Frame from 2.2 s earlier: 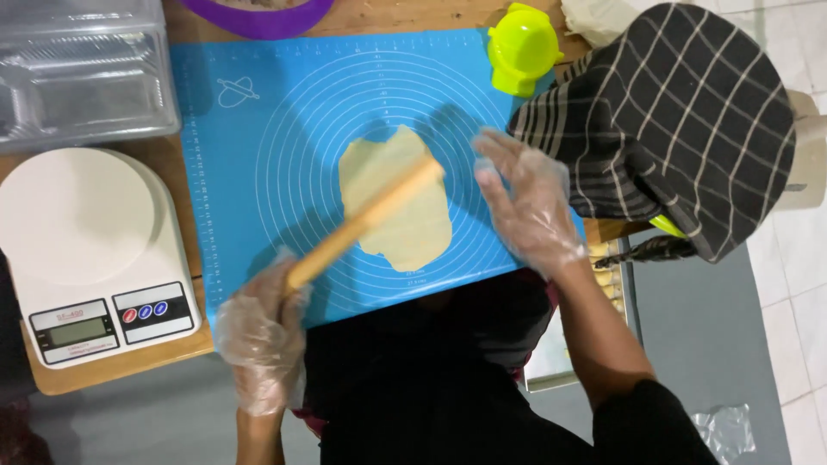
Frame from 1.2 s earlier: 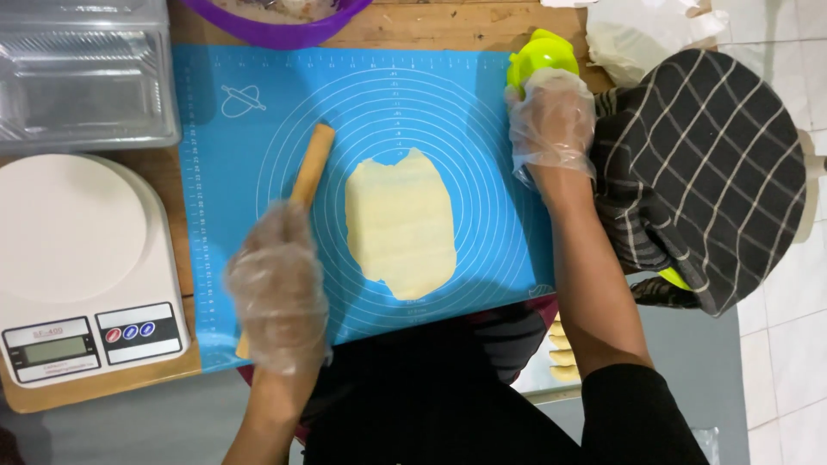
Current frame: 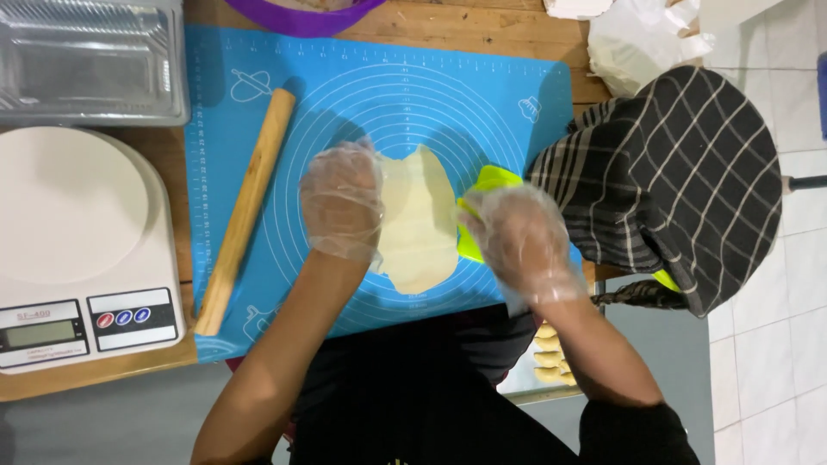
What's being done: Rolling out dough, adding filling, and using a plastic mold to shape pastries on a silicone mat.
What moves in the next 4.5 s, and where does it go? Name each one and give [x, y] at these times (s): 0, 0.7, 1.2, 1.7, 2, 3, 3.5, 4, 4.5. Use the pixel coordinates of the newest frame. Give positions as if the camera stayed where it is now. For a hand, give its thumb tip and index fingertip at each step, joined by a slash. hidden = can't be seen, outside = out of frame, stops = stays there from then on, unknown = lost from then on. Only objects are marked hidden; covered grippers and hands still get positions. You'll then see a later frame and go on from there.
flat sheet of dough: [413, 220] [414, 224] [415, 229] [412, 230] [413, 231] [415, 272] [453, 305] [513, 238] [517, 245]
left hand: [321, 139]/[300, 134] [350, 159]/[340, 156] [387, 170]/[376, 166] [394, 177]/[384, 174] [390, 177]/[398, 165] [389, 256]/[404, 240] [462, 350]/[490, 328] [521, 215]/[525, 213] [504, 219]/[562, 189]
right hand: [458, 216]/[466, 209] [419, 153]/[422, 157] [421, 161]/[424, 159] [424, 157]/[421, 157] [426, 158]/[423, 163] [438, 247]/[433, 245] [526, 340]/[529, 341] [562, 211]/[571, 216] [575, 225]/[581, 226]

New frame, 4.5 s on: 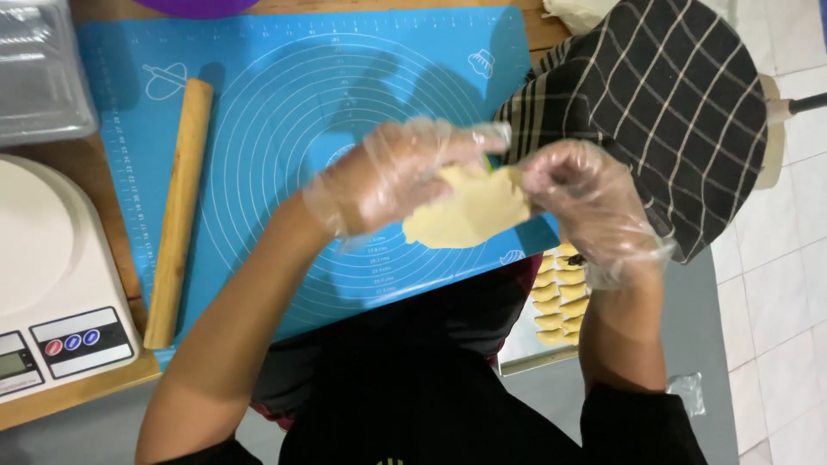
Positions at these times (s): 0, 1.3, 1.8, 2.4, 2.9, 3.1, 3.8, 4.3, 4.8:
flat sheet of dough: [468, 208] [454, 177] [450, 177] [450, 172] [451, 166] stops
left hand: [447, 182]/[502, 141] [437, 129]/[455, 125] [435, 137]/[444, 130] [429, 143]/[444, 112] [428, 158]/[439, 120] [427, 169]/[443, 118] [418, 174]/[436, 124] [425, 168]/[427, 119] [433, 160]/[425, 114]
right hand: [523, 179]/[528, 178] [491, 131]/[502, 120] [493, 133]/[488, 109] [492, 172]/[491, 124] [465, 198]/[473, 148] [429, 236]/[449, 179] [471, 219]/[498, 170] [470, 217]/[524, 169] [463, 224]/[504, 173]

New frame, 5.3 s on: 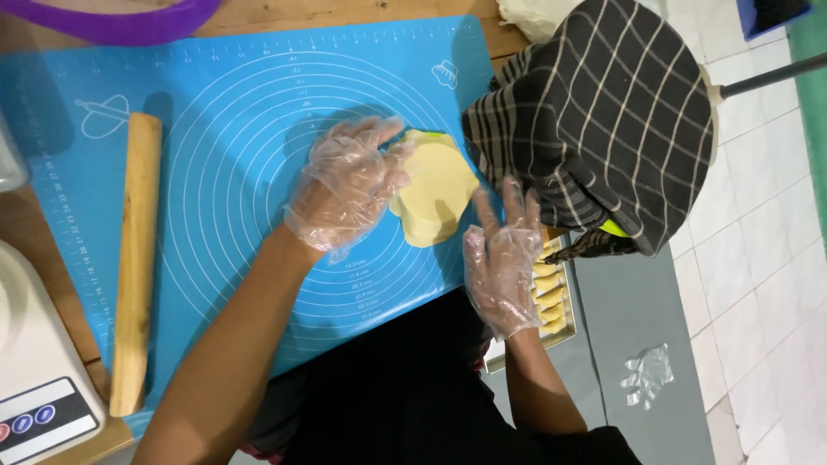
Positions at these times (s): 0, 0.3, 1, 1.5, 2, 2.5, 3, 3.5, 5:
lime green plastic pastry mold: [433, 134] [433, 134] [433, 134] [406, 124] [411, 123] [417, 121] stops
flat sheet of dough: [433, 187] [432, 189] [431, 193] [419, 193] [419, 191] [422, 185] [420, 189] [418, 186] [407, 182]
left hand: [404, 174]/[411, 147] [405, 201]/[407, 152] [400, 208]/[398, 163] [370, 174]/[372, 182] [378, 179]/[380, 173] [385, 188]/[381, 173] stops
right hand: [473, 245]/[491, 183] [459, 233]/[479, 184] [492, 228]/[487, 188] [482, 216]/[461, 185] [495, 265]/[476, 228] [528, 297]/[513, 265] [452, 257]/[444, 199] [433, 258]/[443, 202] [384, 238]/[393, 185]

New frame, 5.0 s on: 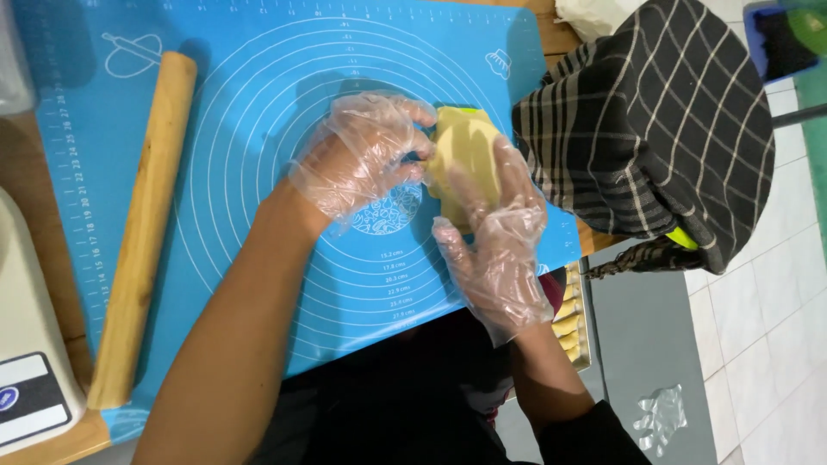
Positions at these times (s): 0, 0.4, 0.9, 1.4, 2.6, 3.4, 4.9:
left hand: [428, 173]/[430, 160] [419, 127]/[427, 120] [421, 136]/[422, 122] [418, 146]/[424, 127] [424, 174]/[407, 169] [423, 166]/[409, 167] [430, 167]/[424, 163]
right hand: [438, 224]/[451, 165] [440, 194]/[443, 134] [442, 173]/[436, 135] [474, 147]/[449, 107] [505, 149]/[473, 113] [527, 165]/[500, 123] [519, 238]/[523, 182]

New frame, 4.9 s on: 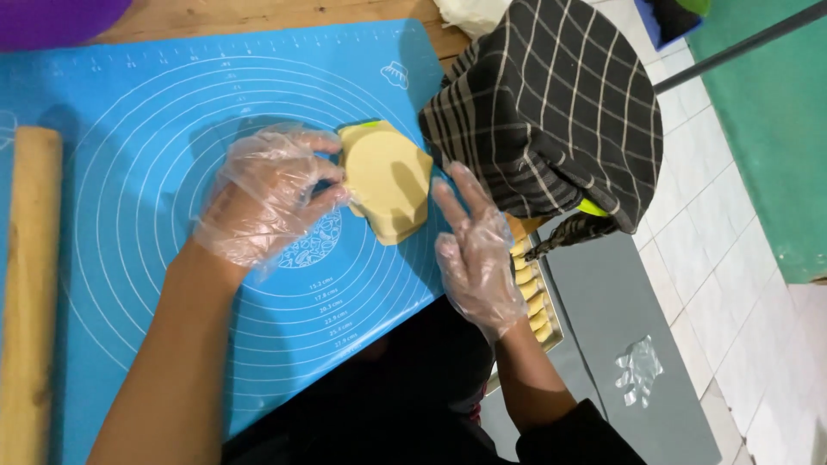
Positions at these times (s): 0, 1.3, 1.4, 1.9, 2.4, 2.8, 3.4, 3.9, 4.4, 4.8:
lime green plastic pastry mold: [370, 124] hidden hidden [331, 116] [322, 153] [328, 157] [331, 153] [348, 121] [348, 113] [331, 106]
flat sheet of dough: [388, 181] [366, 189] [361, 197] [372, 181] [365, 188] [366, 191] [369, 189] [373, 177] [369, 172] [355, 166]
left hand: [341, 190]/[333, 187] [347, 171]/[355, 168] [343, 164]/[346, 163] [355, 160]/[353, 133] [347, 157]/[348, 138] [351, 164]/[350, 144] [346, 166]/[350, 142] [358, 173]/[362, 152] [354, 168]/[356, 143] [338, 157]/[337, 131]
right hand: [438, 243]/[430, 189] outside outside outside outside outside outside outside outside outside

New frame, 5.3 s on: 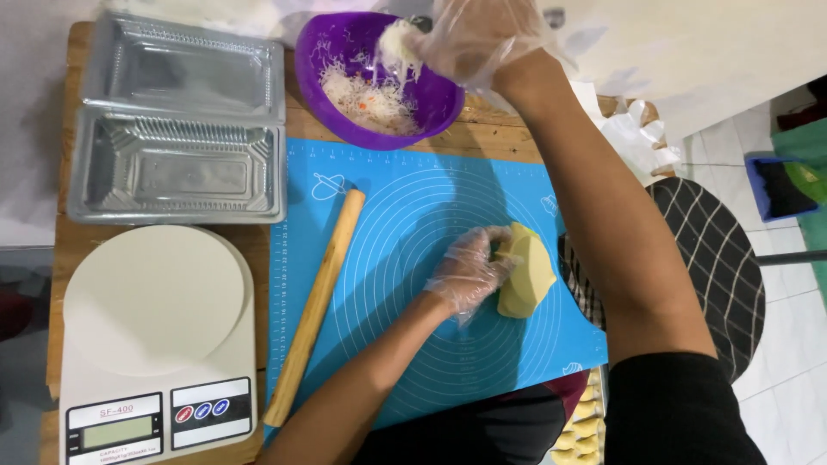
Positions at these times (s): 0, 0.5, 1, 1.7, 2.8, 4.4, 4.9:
lime green plastic pastry mold: [521, 229] [505, 220] stops
flat sheet of dough: [525, 270] [509, 264] [504, 261] stops
metal spoon: [413, 35] [487, 66] [561, 228] [526, 239] [510, 246] [553, 212] hidden
scoop of white noodle filling: [398, 49] [467, 70] [544, 244] [519, 250] [502, 248] stops
left hand: [519, 258]/[517, 237] [489, 245]/[492, 232] [480, 237]/[485, 226] [482, 237]/[489, 233] [491, 220]/[486, 225] [490, 216]/[478, 234] [487, 219]/[483, 224]
right hand: [401, 34]/[453, 58] [477, 55]/[496, 98] [550, 235]/[572, 241] [510, 262]/[529, 267] [544, 244]/[549, 258] [636, 224]/[602, 220] unknown

